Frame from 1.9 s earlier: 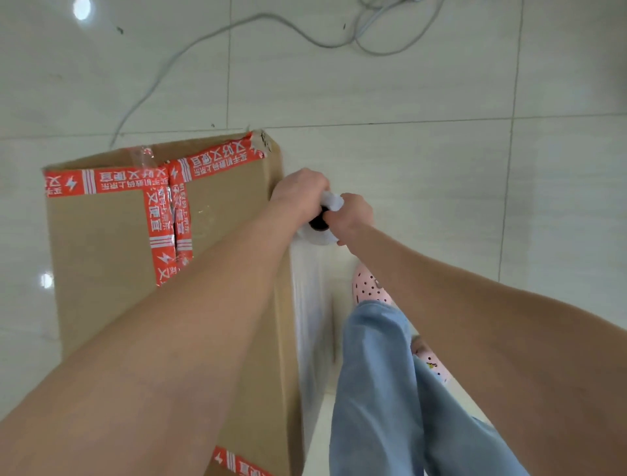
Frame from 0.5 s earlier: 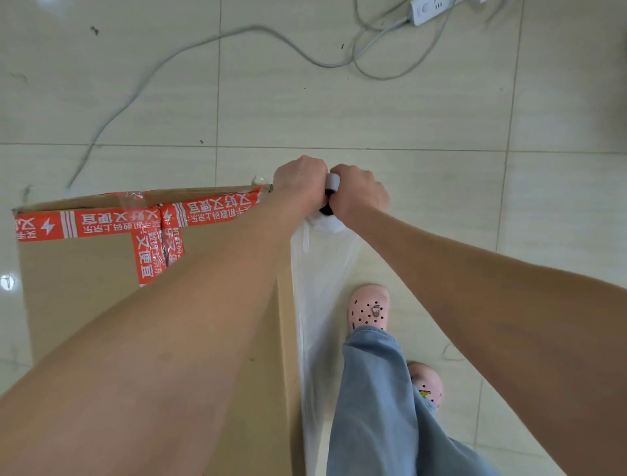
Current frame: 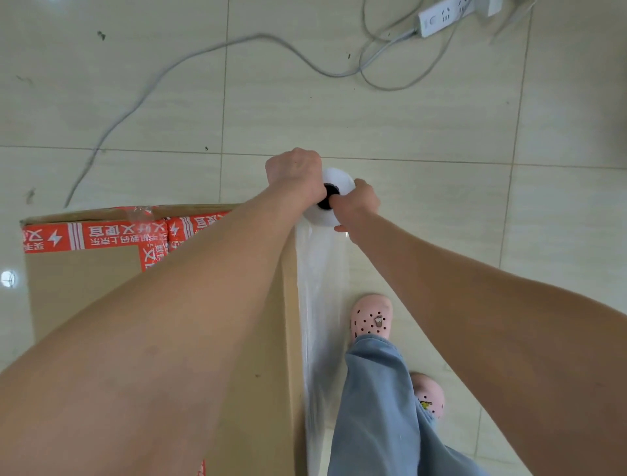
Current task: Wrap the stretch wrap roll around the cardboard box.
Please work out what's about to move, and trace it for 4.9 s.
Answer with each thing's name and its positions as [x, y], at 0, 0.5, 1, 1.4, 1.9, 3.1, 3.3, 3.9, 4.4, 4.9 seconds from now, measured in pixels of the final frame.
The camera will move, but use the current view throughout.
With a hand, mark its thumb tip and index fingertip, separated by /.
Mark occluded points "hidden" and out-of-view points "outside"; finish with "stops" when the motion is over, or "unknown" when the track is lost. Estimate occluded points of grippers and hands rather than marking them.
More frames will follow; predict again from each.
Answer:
white stretch wrap roll: [329, 199] [295, 173] [274, 165] [264, 163] [234, 136] [177, 162] [172, 161] [144, 160] [126, 158] [116, 160]
left hand: [316, 186]/[308, 182] [285, 162]/[279, 156] [264, 165]/[252, 167] [243, 152]/[242, 152] [223, 145]/[212, 149] [167, 165]/[151, 168] [158, 163]/[160, 158] [132, 161]/[121, 163] [112, 161]/[109, 163] [102, 165]/[89, 171]
right hand: [331, 197]/[345, 189] [299, 159]/[321, 131] [282, 160]/[280, 155] [261, 158]/[284, 147] [229, 138]/[251, 121] [177, 160]/[190, 150] [166, 153]/[168, 152] [141, 156]/[154, 150] [116, 148]/[110, 135] [112, 158]/[121, 152]

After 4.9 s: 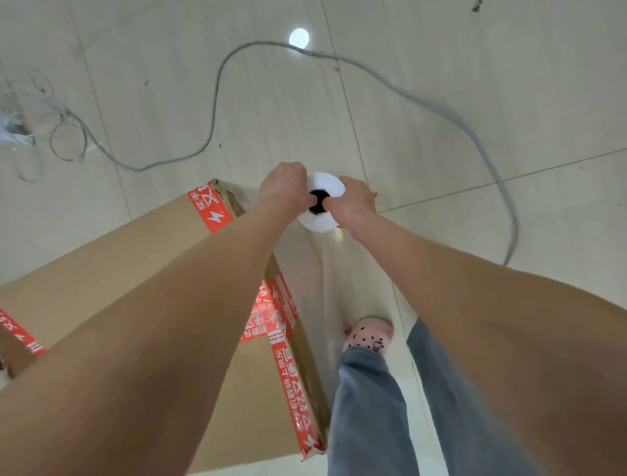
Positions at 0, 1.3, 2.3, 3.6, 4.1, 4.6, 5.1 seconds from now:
white stretch wrap roll: [320, 203] [291, 152] [232, 147] [190, 130] [181, 124] [209, 112] [214, 114]
left hand: [310, 196]/[298, 189] [281, 147]/[277, 144] [217, 144]/[217, 142] [178, 130]/[178, 136] [168, 139]/[165, 136] [194, 114]/[198, 126] [204, 116]/[190, 125]
right hand: [321, 201]/[332, 187] [287, 149]/[302, 137] [230, 146]/[239, 136] [186, 124]/[188, 101] [177, 114]/[178, 97] [204, 104]/[199, 89] [194, 104]/[184, 83]

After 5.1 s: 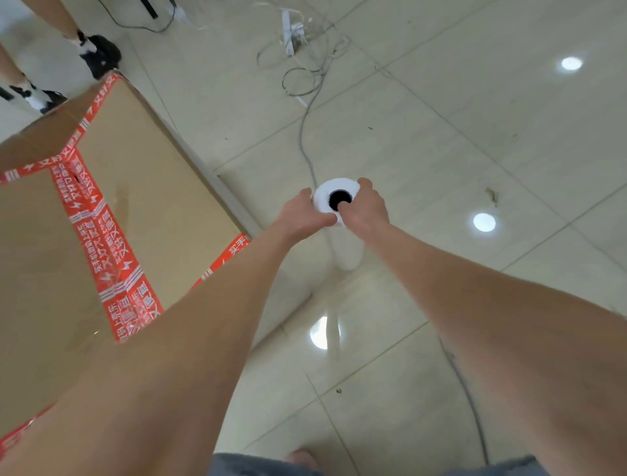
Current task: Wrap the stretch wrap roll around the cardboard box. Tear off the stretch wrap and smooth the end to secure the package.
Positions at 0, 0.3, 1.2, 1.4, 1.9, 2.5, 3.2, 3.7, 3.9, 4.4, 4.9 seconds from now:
white stretch wrap roll: [342, 221] [342, 233] [347, 237] [350, 236] [354, 240] [359, 241] [380, 244] [410, 254] [410, 255] [409, 260] [409, 260]
left hand: [332, 217]/[322, 204] [327, 232]/[329, 218] [331, 224]/[324, 226] [338, 225]/[328, 224] [338, 226]/[327, 222] [340, 223]/[333, 224] [353, 220]/[354, 227] [366, 230]/[371, 233] [373, 228]/[376, 232] [364, 231]/[365, 230] [351, 234]/[357, 237]
right hand: [344, 200]/[362, 182] [349, 197]/[352, 173] [355, 183]/[346, 179] [352, 191]/[352, 174] [363, 194]/[361, 185] [372, 200]/[370, 198] [395, 202]/[405, 202] [436, 208]/[435, 210] [408, 201]/[401, 178] [374, 222]/[370, 219] [378, 226]/[367, 217]

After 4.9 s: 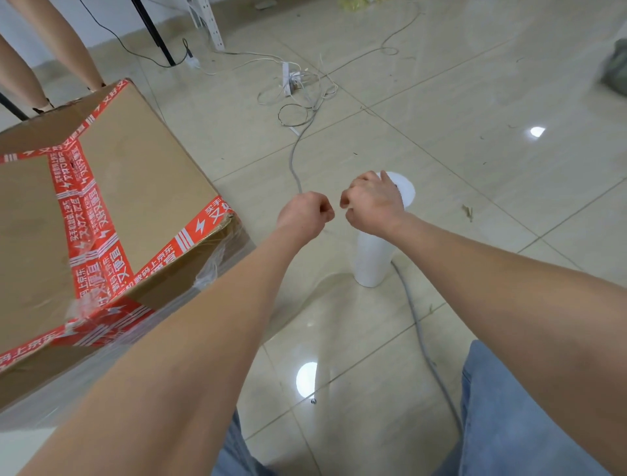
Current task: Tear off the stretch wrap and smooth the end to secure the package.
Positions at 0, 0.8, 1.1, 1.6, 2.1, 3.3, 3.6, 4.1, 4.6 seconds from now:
left hand: [325, 212]/[331, 216] [326, 219]/[328, 229] [316, 222]/[320, 229] [324, 225]/[324, 227] [329, 233]/[322, 242] [315, 240]/[316, 240] [311, 249]/[315, 250] [338, 263]/[328, 260] [309, 248]/[311, 254]
right hand: [351, 206]/[342, 201] [342, 216]/[339, 223] [342, 216]/[338, 225] [346, 217]/[343, 221] [347, 228]/[343, 232] [340, 237]/[333, 231] [338, 251]/[335, 253] [334, 249]/[335, 253] [338, 246]/[331, 250]

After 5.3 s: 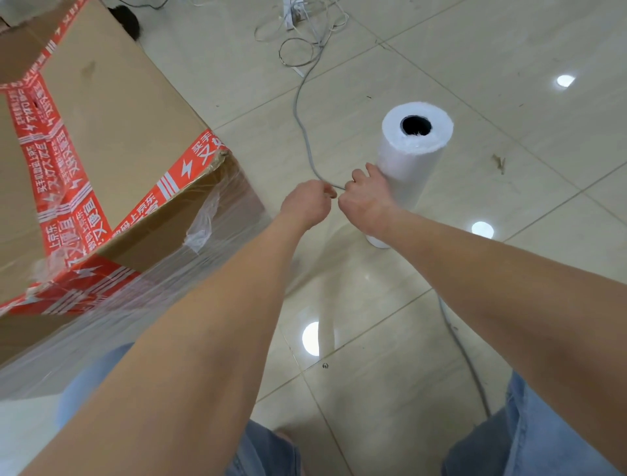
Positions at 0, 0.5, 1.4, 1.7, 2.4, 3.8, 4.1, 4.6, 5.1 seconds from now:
white stretch wrap roll: [404, 172] [404, 172] [404, 172] [404, 172] [408, 182] [421, 163] stops
left hand: [323, 195]/[331, 197] [333, 210]/[331, 215] [319, 217]/[327, 221] [331, 213]/[334, 217] [385, 187]/[369, 139] [345, 212]/[345, 213] [342, 210]/[346, 217] [357, 228]/[350, 211] [340, 217]/[343, 220]
right hand: [354, 205]/[349, 203] [358, 208]/[352, 212] [354, 216]/[347, 223] [359, 209]/[350, 206] [392, 161]/[402, 113] [357, 203]/[354, 209] [359, 206]/[351, 207] [369, 205]/[360, 202] [356, 214]/[353, 215]

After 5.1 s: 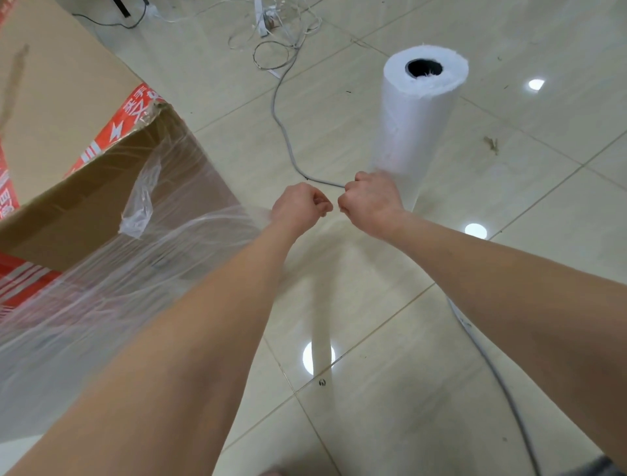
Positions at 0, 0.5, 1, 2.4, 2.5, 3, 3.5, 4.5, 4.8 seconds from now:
left hand: [325, 205]/[329, 209] [342, 228]/[333, 209] [319, 215]/[323, 219] [326, 221]/[326, 223] [321, 219]/[323, 220] [338, 216]/[335, 227] [331, 209]/[334, 216] [341, 233]/[335, 223] [331, 214]/[333, 226]
right hand: [344, 200]/[340, 202] [349, 201]/[348, 198] [348, 209]/[339, 212] [356, 220]/[347, 224] [354, 219]/[347, 226] [351, 210]/[344, 213] [349, 200]/[341, 204] [352, 214]/[346, 207] [350, 211]/[341, 209]

